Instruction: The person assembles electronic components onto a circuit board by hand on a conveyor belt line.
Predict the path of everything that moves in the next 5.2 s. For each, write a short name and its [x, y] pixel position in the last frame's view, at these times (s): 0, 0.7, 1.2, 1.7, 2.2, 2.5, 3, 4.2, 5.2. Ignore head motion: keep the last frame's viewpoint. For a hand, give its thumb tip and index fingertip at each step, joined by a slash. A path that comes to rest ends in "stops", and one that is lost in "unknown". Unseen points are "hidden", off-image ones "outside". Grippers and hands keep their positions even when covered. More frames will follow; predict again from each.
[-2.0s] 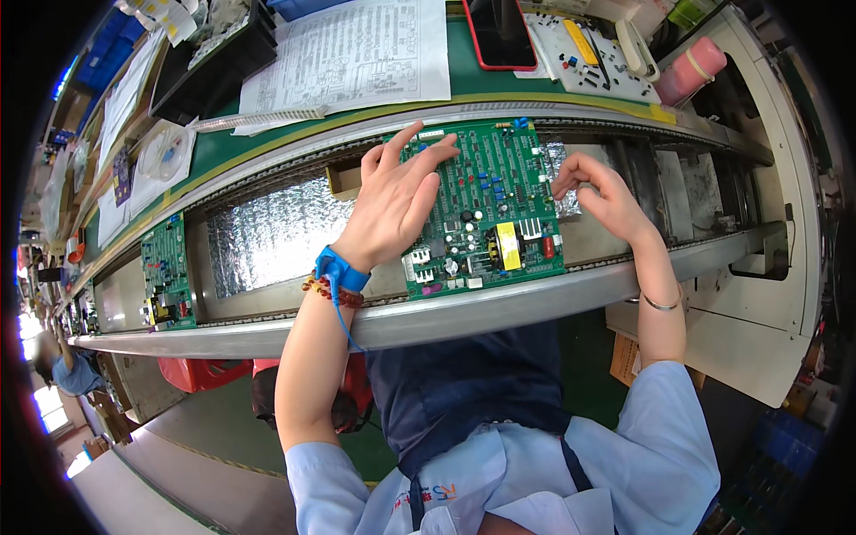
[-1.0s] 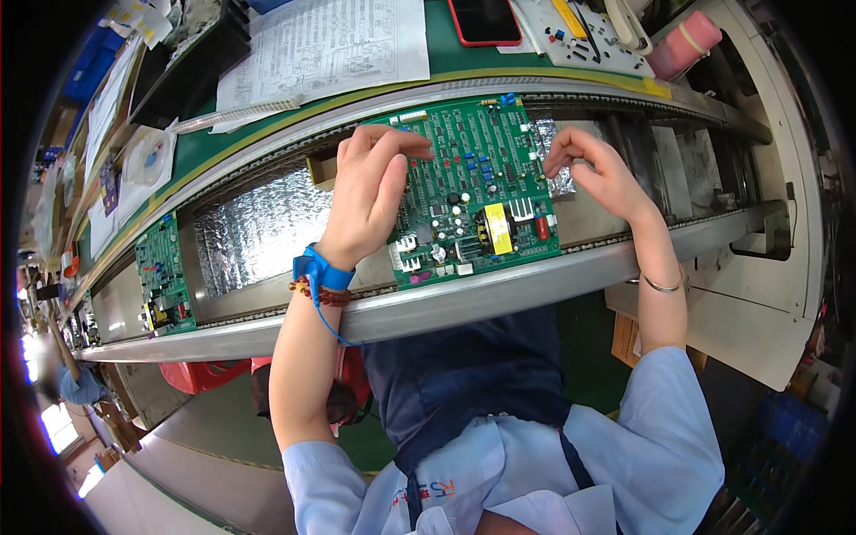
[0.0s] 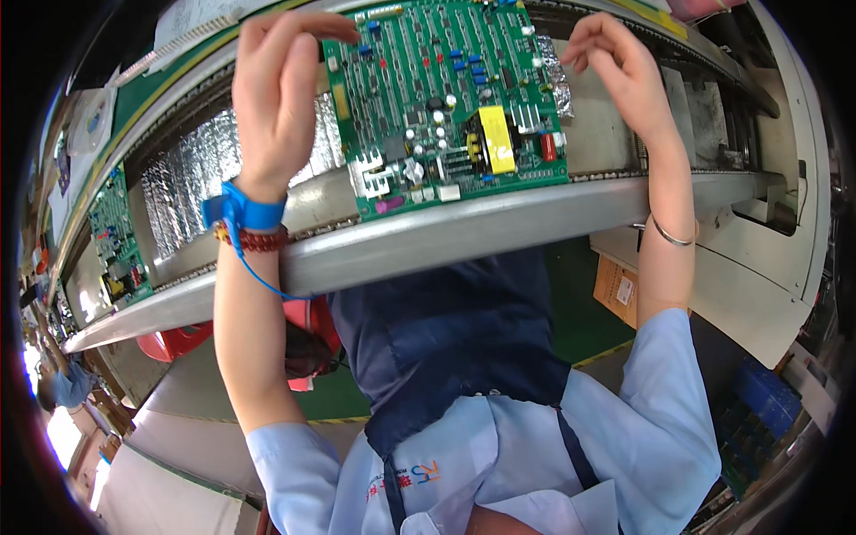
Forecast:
green circuit board with yellow transformer: [448, 100] [448, 100] [448, 100] [448, 100] [448, 100] [448, 100] [448, 100] [655, 85] [741, 123]
left hand: [307, 41]/[345, 31] [261, 33]/[291, 43] [257, 35]/[286, 48] [253, 39]/[281, 49] [245, 36]/[278, 46] [239, 43]/[274, 55] [232, 57]/[260, 50] [219, 84]/[241, 84] [248, 90]/[254, 88]
right hand: [585, 55]/[568, 35] [474, 52]/[477, 36] [484, 48]/[487, 33] [492, 41]/[493, 26] [461, 38]/[460, 20] [472, 41]/[470, 23] [399, 109]/[400, 100] [531, 120]/[530, 105] [655, 113]/[657, 97]

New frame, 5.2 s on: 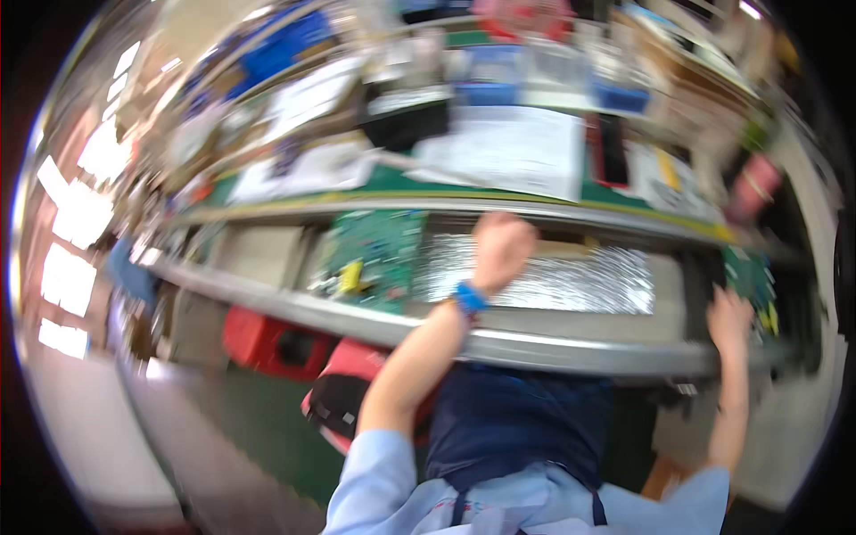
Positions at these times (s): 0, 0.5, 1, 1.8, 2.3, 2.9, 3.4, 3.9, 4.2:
green circuit board with yellow transformer: [750, 288] [749, 279] [749, 281] [762, 277] hidden hidden [801, 292] stops
left hand: [502, 244]/[504, 244] [522, 232]/[519, 236] [483, 238]/[493, 239] [324, 304]/[344, 297] [306, 308]/[325, 302] [302, 295]/[310, 287] [314, 281]/[327, 275] [375, 279]/[394, 274] [386, 291]/[404, 283]
right hand: [699, 301]/[702, 290] [715, 295]/[720, 282] [713, 297]/[720, 285] [735, 298]/[743, 284] unknown

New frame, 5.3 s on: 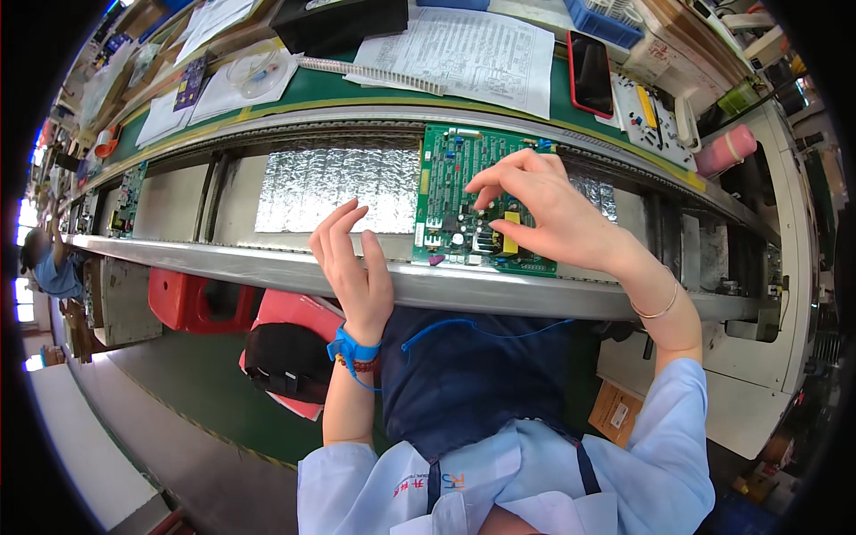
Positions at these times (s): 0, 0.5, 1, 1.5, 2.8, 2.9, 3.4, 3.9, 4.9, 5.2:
green circuit board with yellow transformer: [487, 199] [487, 199] [487, 199] [487, 199] [487, 199] [487, 199] [487, 199] [581, 210] [541, 204] [524, 203]
left hand: [369, 232]/[364, 208] [369, 242]/[370, 222] [438, 311]/[447, 297] [450, 298]/[463, 285] [471, 291]/[493, 267] [481, 303]/[504, 284] [497, 303]/[516, 277] [522, 314]/[543, 286] [530, 311]/[546, 284] [547, 312]/[566, 282]
right hand: [502, 223]/[476, 191] [480, 240]/[456, 222] [486, 240]/[466, 218] [492, 240]/[475, 215] [623, 179]/[622, 160] [623, 183]/[620, 166] [621, 185]/[619, 173] [616, 189]/[619, 173] [588, 214]/[588, 169] [575, 231]/[577, 171]

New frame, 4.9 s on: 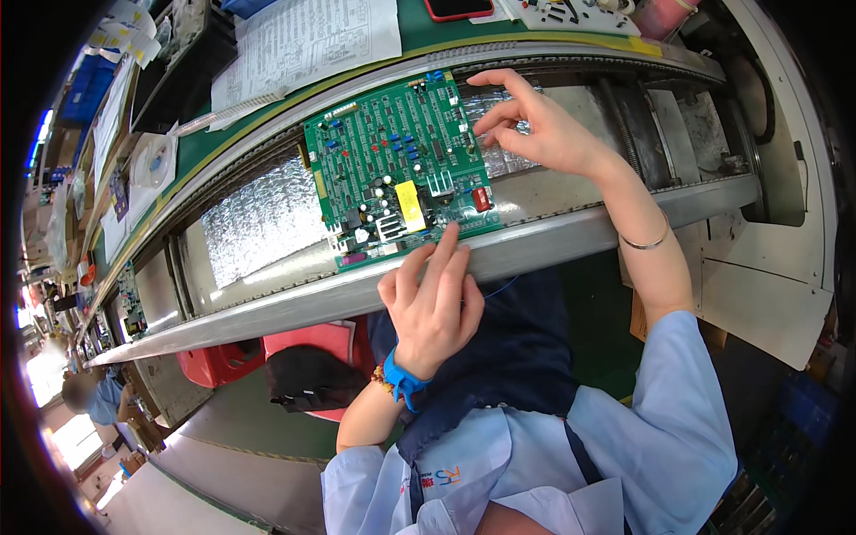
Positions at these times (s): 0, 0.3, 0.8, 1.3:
left hand: [462, 279]/[462, 245] [485, 271]/[489, 233] [497, 276]/[503, 249] [504, 272]/[507, 242]
right hand: [494, 138]/[472, 85] [486, 164]/[455, 96] [469, 177]/[448, 97] [474, 181]/[454, 93]

